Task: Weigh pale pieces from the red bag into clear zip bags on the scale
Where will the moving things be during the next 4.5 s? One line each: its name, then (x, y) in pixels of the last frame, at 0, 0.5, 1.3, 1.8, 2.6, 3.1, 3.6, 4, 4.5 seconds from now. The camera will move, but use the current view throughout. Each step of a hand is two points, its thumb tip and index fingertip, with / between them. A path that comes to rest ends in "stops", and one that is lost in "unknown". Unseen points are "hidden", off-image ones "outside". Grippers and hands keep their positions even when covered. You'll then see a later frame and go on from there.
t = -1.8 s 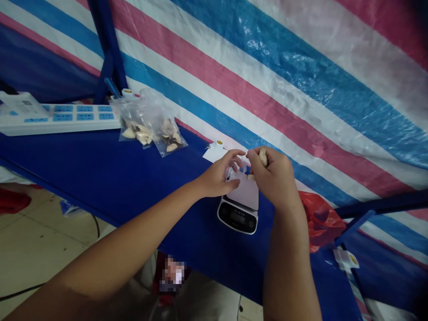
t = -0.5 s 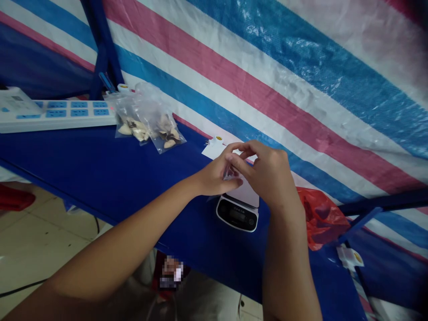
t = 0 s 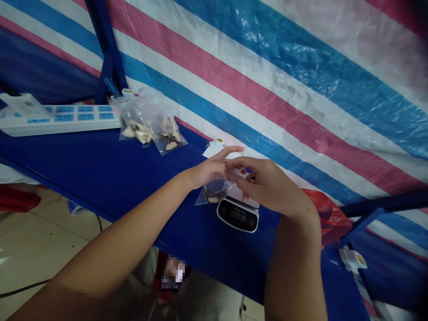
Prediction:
clear zip bag: (216, 189) (248, 170) (254, 189) stops
handful of pale and brown pieces: (213, 194) (234, 176) (252, 193) stops
left hand: (225, 175)/(244, 151) (234, 174)/(236, 160) (219, 156)/(216, 159) (220, 152)/(207, 163) (217, 157)/(213, 172) (219, 155)/(215, 172) stops
right hand: (234, 177)/(222, 175) (272, 159)/(271, 158) (285, 199)/(286, 194) (276, 203)/(280, 198) (284, 199)/(283, 198) (286, 199)/(287, 198) (288, 201)/(290, 201) (290, 204)/(296, 206) (277, 201)/(282, 202)

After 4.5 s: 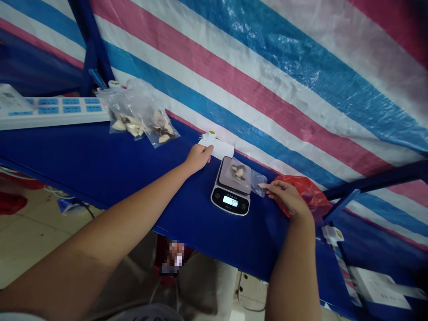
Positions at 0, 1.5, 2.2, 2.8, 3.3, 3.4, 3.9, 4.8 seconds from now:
pale slice: hidden hidden hidden (295, 186) (272, 182) (266, 182) (266, 182) (275, 184)
pale slice: hidden hidden hidden hidden (276, 191) (272, 191) (269, 190) (261, 194)
left hand: (213, 146)/(209, 162) (213, 147)/(210, 162) (213, 147)/(210, 162) (214, 147)/(210, 162) (227, 159)/(218, 154) (233, 164)/(224, 151) (231, 166)/(233, 154) (248, 170)/(244, 157)
right hand: (266, 186)/(271, 188) (295, 199)/(290, 196) (278, 187)/(276, 182) (289, 185)/(288, 184) (271, 186)/(265, 179) (267, 186)/(260, 180) (267, 182)/(262, 180) (274, 180)/(274, 183)

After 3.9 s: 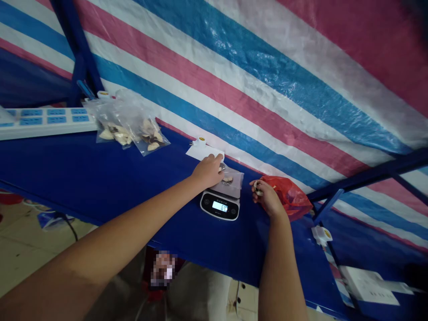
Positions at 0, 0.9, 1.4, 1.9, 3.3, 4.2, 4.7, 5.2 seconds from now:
clear zip bag: (229, 180) (238, 182) (233, 180) stops
pale slice: (255, 186) (262, 187) (263, 185) (253, 184) (239, 179) (230, 172) (232, 178) (232, 178)
pale slice: (259, 193) (252, 198) stops
left hand: (220, 172)/(222, 161) (237, 175)/(233, 162) (212, 160)/(208, 164) (223, 174)/(218, 175) (221, 173)/(217, 173) (214, 165)/(213, 164) (215, 167)/(214, 166) (206, 158)/(207, 158)
right hand: (256, 186)/(251, 184) (263, 184)/(263, 187) (256, 186)/(259, 183) (248, 184)/(258, 184) (246, 179)/(249, 184) unknown

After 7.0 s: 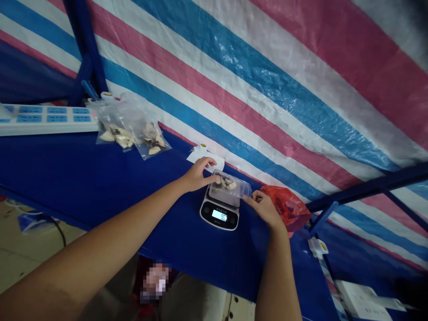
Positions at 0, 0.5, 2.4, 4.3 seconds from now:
clear zip bag: (231, 185) (231, 185) (163, 130) (163, 130)
handful of pale and brown pieces: (224, 183) (224, 183) (167, 132) (167, 132)
left hand: (218, 176)/(215, 167) (219, 179)/(217, 169) (212, 163)/(209, 168) (211, 165)/(209, 168)
right hand: (243, 196)/(255, 202) (238, 205)/(249, 205) (294, 196)/(286, 201) (278, 198)/(278, 199)

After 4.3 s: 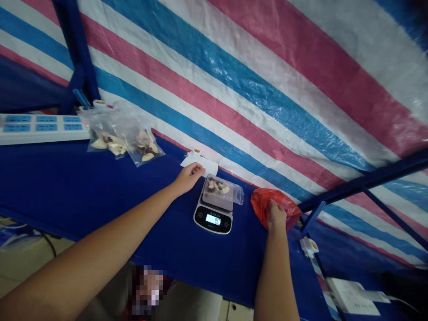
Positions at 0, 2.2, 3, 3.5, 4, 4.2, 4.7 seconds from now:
right hand: (270, 200)/(270, 201) (266, 204)/(260, 205) (252, 195)/(250, 193) (258, 193)/(257, 193) (260, 194)/(259, 196) (265, 192)/(264, 193) (263, 199)/(264, 204)

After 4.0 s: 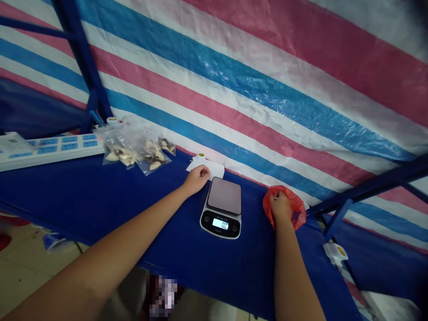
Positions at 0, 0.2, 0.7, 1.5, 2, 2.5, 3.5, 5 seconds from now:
clear zip bag: hidden hidden hidden hidden hidden hidden (119, 142) (179, 152)
left hand: (208, 175)/(209, 175) (208, 175)/(208, 174) (208, 175)/(208, 174) (207, 176)/(208, 175) (208, 177)/(209, 176) (207, 177)/(208, 176) (132, 148)/(117, 142) (188, 158)/(178, 138)
right hand: (271, 195)/(272, 196) (277, 192)/(277, 193) (275, 200)/(277, 205) (276, 197)/(277, 198) (278, 197)/(277, 198) (276, 202)/(275, 201) (281, 200)/(279, 207) (282, 200)/(278, 207)

